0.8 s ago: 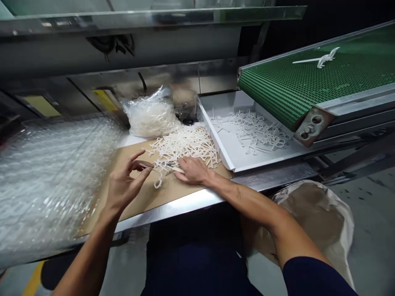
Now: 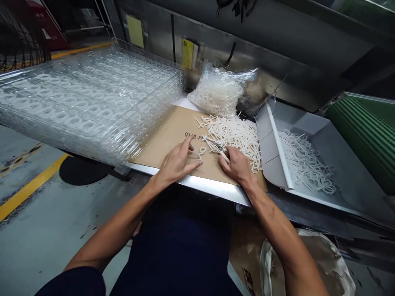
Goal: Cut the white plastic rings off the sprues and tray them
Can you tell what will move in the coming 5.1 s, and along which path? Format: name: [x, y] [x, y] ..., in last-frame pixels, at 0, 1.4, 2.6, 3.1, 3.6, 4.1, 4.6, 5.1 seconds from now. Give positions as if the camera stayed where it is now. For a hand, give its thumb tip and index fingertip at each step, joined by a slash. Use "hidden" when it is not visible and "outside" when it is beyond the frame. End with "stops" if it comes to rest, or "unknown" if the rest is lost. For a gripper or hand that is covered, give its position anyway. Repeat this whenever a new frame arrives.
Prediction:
small cutting pliers with cream handles: [222, 153] [223, 156] [220, 159] [218, 161] stops
white plastic sprue with rings: [199, 154] [195, 153] [215, 144] [216, 144] [218, 147] stops
white plastic ring: hidden [189, 157] [203, 150] [204, 150] [205, 153] stops
left hand: [200, 162]/[196, 137] [189, 159]/[186, 158] [203, 153]/[202, 147] [205, 155]/[204, 147] [205, 157]/[205, 149] stops
right hand: [221, 157]/[224, 149] [221, 159]/[224, 150] [223, 162]/[216, 167] [220, 163]/[216, 172] [221, 163]/[220, 177] stops

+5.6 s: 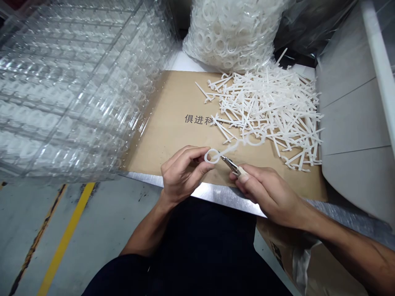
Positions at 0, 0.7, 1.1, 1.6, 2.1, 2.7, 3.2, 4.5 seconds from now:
small cutting pliers with cream handles: [235, 169] [232, 166] [232, 167] [232, 169] [236, 168] [221, 182] [218, 191] [268, 149]
white plastic sprue with rings: [241, 142] hidden hidden hidden hidden hidden [257, 146] [244, 166]
white plastic ring: [212, 156] [207, 158] [207, 159] [207, 160] [202, 130] hidden hidden hidden
left hand: [214, 161]/[212, 152] [211, 165]/[204, 153] [211, 166]/[204, 153] [212, 167]/[204, 154] [207, 137]/[201, 122] [259, 24]/outside [260, 148]/[260, 145] [233, 176]/[233, 166]
right hand: [236, 173]/[239, 190] [236, 173]/[242, 190] [235, 173]/[238, 189] [235, 174]/[230, 183] [238, 177]/[232, 169] [226, 194]/[225, 179] [225, 203]/[223, 184] [250, 160]/[248, 151]

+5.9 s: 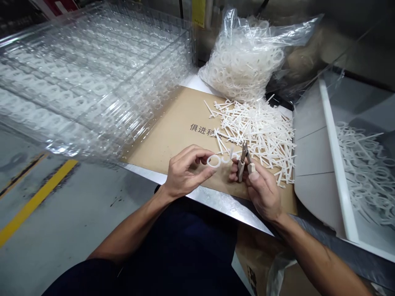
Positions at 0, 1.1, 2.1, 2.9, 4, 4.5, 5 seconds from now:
small cutting pliers with cream handles: [244, 160] [228, 174] [229, 175] [228, 174] [228, 175] [231, 167] [230, 169]
left hand: [216, 169]/[214, 157] [212, 161]/[211, 153] [213, 164]/[212, 154] [215, 164]/[213, 155] [214, 164]/[212, 156] [216, 165]/[211, 155] [218, 169]/[211, 156]
right hand: [250, 172]/[236, 161] [232, 181]/[225, 186] [230, 180]/[222, 184] [232, 181]/[226, 189] [231, 179]/[226, 190] [233, 172]/[225, 183] [233, 173]/[229, 186]

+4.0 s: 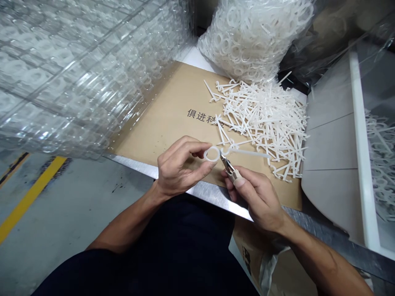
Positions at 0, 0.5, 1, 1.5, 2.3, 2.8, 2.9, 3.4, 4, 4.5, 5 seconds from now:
small cutting pliers with cream handles: [230, 169] [233, 160] [233, 162] [233, 162] [231, 160] [221, 158] [220, 156] [226, 157] [228, 148] [236, 151] [234, 155]
white plastic ring: [212, 155] [211, 152] [211, 154] [211, 154] outside hidden hidden hidden hidden hidden hidden
white plastic sprue with rings: hidden hidden hidden hidden hidden hidden hidden hidden outside [194, 140] [192, 139]
left hand: [214, 158]/[212, 149] [216, 159]/[211, 147] [218, 163]/[210, 148] [218, 163]/[210, 149] outside outside outside [357, 145]/[353, 135] outside/[354, 64] [181, 133]/[178, 138] [177, 138]/[182, 130]
right hand: [234, 176]/[227, 187] [235, 167]/[226, 177] [235, 168]/[231, 181] [236, 168]/[227, 175] [231, 169]/[231, 155] [221, 170]/[228, 153] [221, 171]/[228, 154] [224, 170]/[232, 151] [225, 162]/[235, 150] [233, 160]/[235, 145] [232, 163]/[233, 146]

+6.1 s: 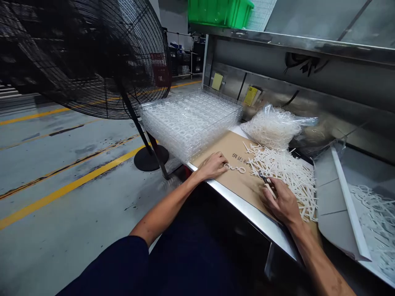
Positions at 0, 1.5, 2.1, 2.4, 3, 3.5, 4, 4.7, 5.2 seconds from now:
small cutting pliers with cream handles: [267, 182] [259, 180] [258, 186] [257, 185] stops
white plastic sprue with rings: [235, 169] [241, 165] [252, 171] [254, 175] [254, 175] [255, 178] [256, 179] [256, 180] [264, 186]
white plastic ring: [227, 166] [237, 163] [242, 167] [243, 169] [244, 170] [245, 171] stops
left hand: [228, 168]/[229, 166] [239, 165]/[237, 162] [243, 172]/[242, 165] [245, 174]/[243, 166] [247, 175]/[245, 167] [246, 177]/[245, 168] stops
right hand: [264, 189]/[265, 180] [259, 188]/[256, 180] [260, 186]/[253, 195] [259, 185]/[252, 195] [259, 186]/[253, 195] [259, 185]/[253, 196] [259, 185]/[254, 195] [258, 186]/[253, 195] [256, 186]/[258, 200]

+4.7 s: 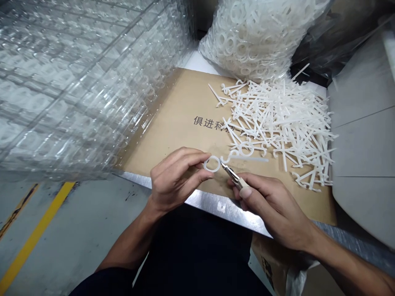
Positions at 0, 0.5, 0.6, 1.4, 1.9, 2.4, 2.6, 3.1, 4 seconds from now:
small cutting pliers with cream handles: [235, 178] [233, 173] [233, 174] [223, 194] [217, 205] [227, 194] [242, 188] [238, 182] [236, 184]
white plastic sprue with rings: [238, 154] [251, 161] [251, 161] [251, 161] [255, 163] [239, 152] [228, 157] [221, 152] [230, 158]
left hand: [214, 171]/[211, 158] [213, 169]/[210, 158] [211, 166]/[208, 156] outside [268, 166]/[267, 169] [250, 151]/[249, 138] [233, 164]/[230, 145] [207, 166]/[202, 149] [212, 173]/[210, 156]
right hand: [238, 185]/[233, 196] [235, 180]/[242, 200] [235, 179]/[244, 199] [226, 205]/[226, 203] [221, 219]/[227, 209] [231, 212]/[229, 198] [242, 204]/[233, 187] [243, 192]/[234, 199] [242, 194]/[233, 204]

